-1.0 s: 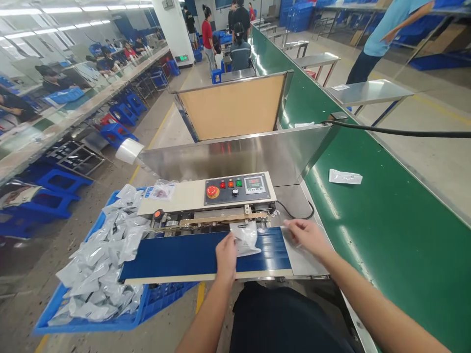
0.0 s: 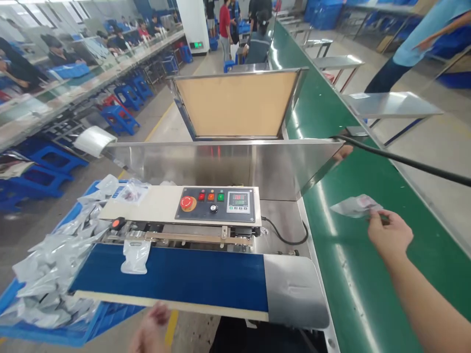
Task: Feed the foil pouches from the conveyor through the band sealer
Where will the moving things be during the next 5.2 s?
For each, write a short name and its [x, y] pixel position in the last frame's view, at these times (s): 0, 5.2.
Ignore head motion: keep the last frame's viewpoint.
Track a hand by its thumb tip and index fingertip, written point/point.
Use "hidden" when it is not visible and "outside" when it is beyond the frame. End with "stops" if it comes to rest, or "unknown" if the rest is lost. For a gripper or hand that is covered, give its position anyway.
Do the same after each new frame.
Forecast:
blue plastic crate of pouches: [59, 270] [109, 244]

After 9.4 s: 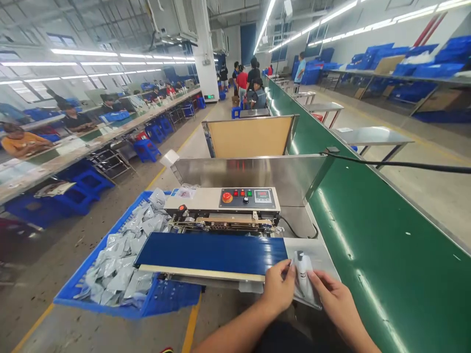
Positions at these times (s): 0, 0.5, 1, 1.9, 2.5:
silver foil pouch: [303, 275] [281, 243] [244, 239] hidden hidden
left hand: [294, 263]/[298, 274] [272, 232]/[269, 246] [232, 233]/[232, 235] outside unknown
right hand: [307, 272]/[306, 278] [285, 233]/[290, 240] [288, 263]/[291, 279] unknown

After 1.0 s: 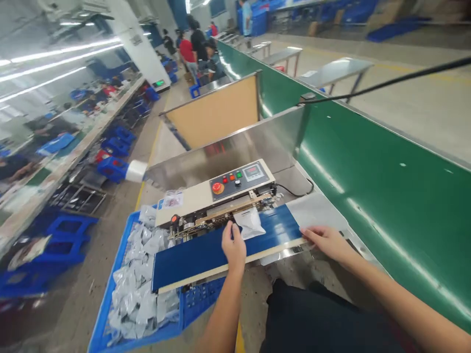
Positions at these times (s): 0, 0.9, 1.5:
left hand: [236, 223]/[237, 224] outside unknown

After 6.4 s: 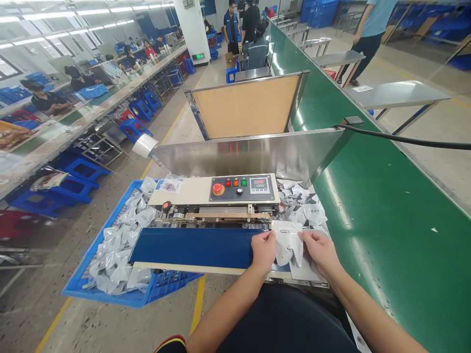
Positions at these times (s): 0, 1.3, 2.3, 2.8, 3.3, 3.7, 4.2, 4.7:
silver foil pouch: [287, 242] [195, 234] hidden hidden hidden hidden hidden hidden
silver foil pouch: hidden [321, 240] [174, 232] [174, 232] [174, 232] [174, 232] hidden hidden
silver foil pouch: hidden hidden [302, 208] [302, 248] [256, 236] stops
silver foil pouch: hidden hidden hidden hidden [313, 213] [309, 212] [294, 241] [289, 247]
left hand: [274, 228]/[278, 240] [296, 237]/[296, 235] [268, 236]/[273, 228] [288, 237]/[289, 253] [237, 232]/[240, 233] [279, 239]/[279, 232] [278, 227]/[281, 235] [274, 236]/[275, 248]
right hand: [294, 231]/[298, 240] [317, 242]/[311, 240] [309, 213]/[306, 215] [307, 239]/[310, 245] [306, 208]/[310, 209] [314, 215]/[321, 221] [298, 223]/[308, 226] [294, 234]/[298, 237]

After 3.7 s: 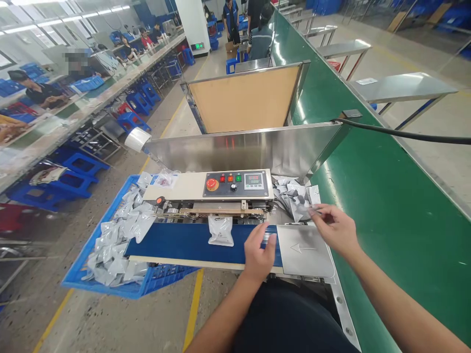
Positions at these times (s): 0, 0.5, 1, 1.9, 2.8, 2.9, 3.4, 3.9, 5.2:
silver foil pouch: [301, 209] [286, 237] [280, 243] [165, 230] [165, 230] [165, 230] [165, 230] hidden hidden
silver foil pouch: [314, 195] [314, 195] [314, 195] [318, 193] [277, 231] [268, 230] [231, 235] [231, 235] hidden
silver foil pouch: hidden hidden hidden hidden hidden hidden hidden [290, 248] [216, 230]
left hand: [271, 235]/[272, 228] [272, 223]/[275, 231] [268, 232]/[268, 244] [212, 246]/[217, 244] [267, 221]/[265, 237] [260, 219]/[260, 235] [229, 249]/[239, 249] [287, 241]/[292, 245] [287, 234]/[287, 225]
right hand: [308, 211]/[315, 218] [291, 220]/[303, 222] [287, 230]/[292, 233] [321, 187]/[320, 192] [284, 222]/[289, 231] [276, 219]/[279, 228] unknown

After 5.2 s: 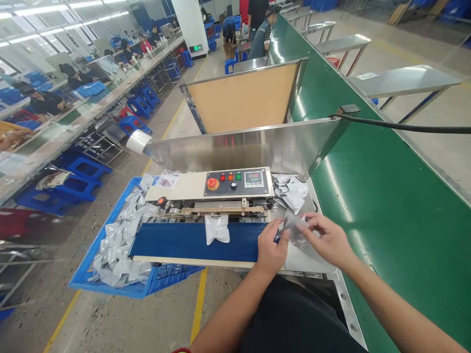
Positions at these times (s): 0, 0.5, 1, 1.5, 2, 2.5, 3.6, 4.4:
silver foil pouch: [293, 227] [285, 235] [178, 217] [178, 217] [178, 217] [178, 217] hidden hidden
silver foil pouch: hidden hidden [289, 203] [298, 230] [279, 225] [236, 231] [236, 231] [106, 224]
silver foil pouch: hidden hidden hidden hidden hidden [317, 226] [287, 235] [219, 234]
left hand: [288, 231]/[288, 223] [274, 222]/[275, 235] [225, 239]/[230, 234] [294, 232]/[301, 233] [270, 216]/[270, 228] [218, 238]/[213, 233] [273, 219]/[272, 236] [112, 229]/[115, 226]
right hand: [300, 227]/[310, 235] [292, 220]/[298, 231] [291, 200]/[294, 201] [302, 232]/[299, 229] [282, 215]/[289, 224] [323, 229]/[325, 227] [288, 222]/[295, 231] [297, 236]/[299, 241]

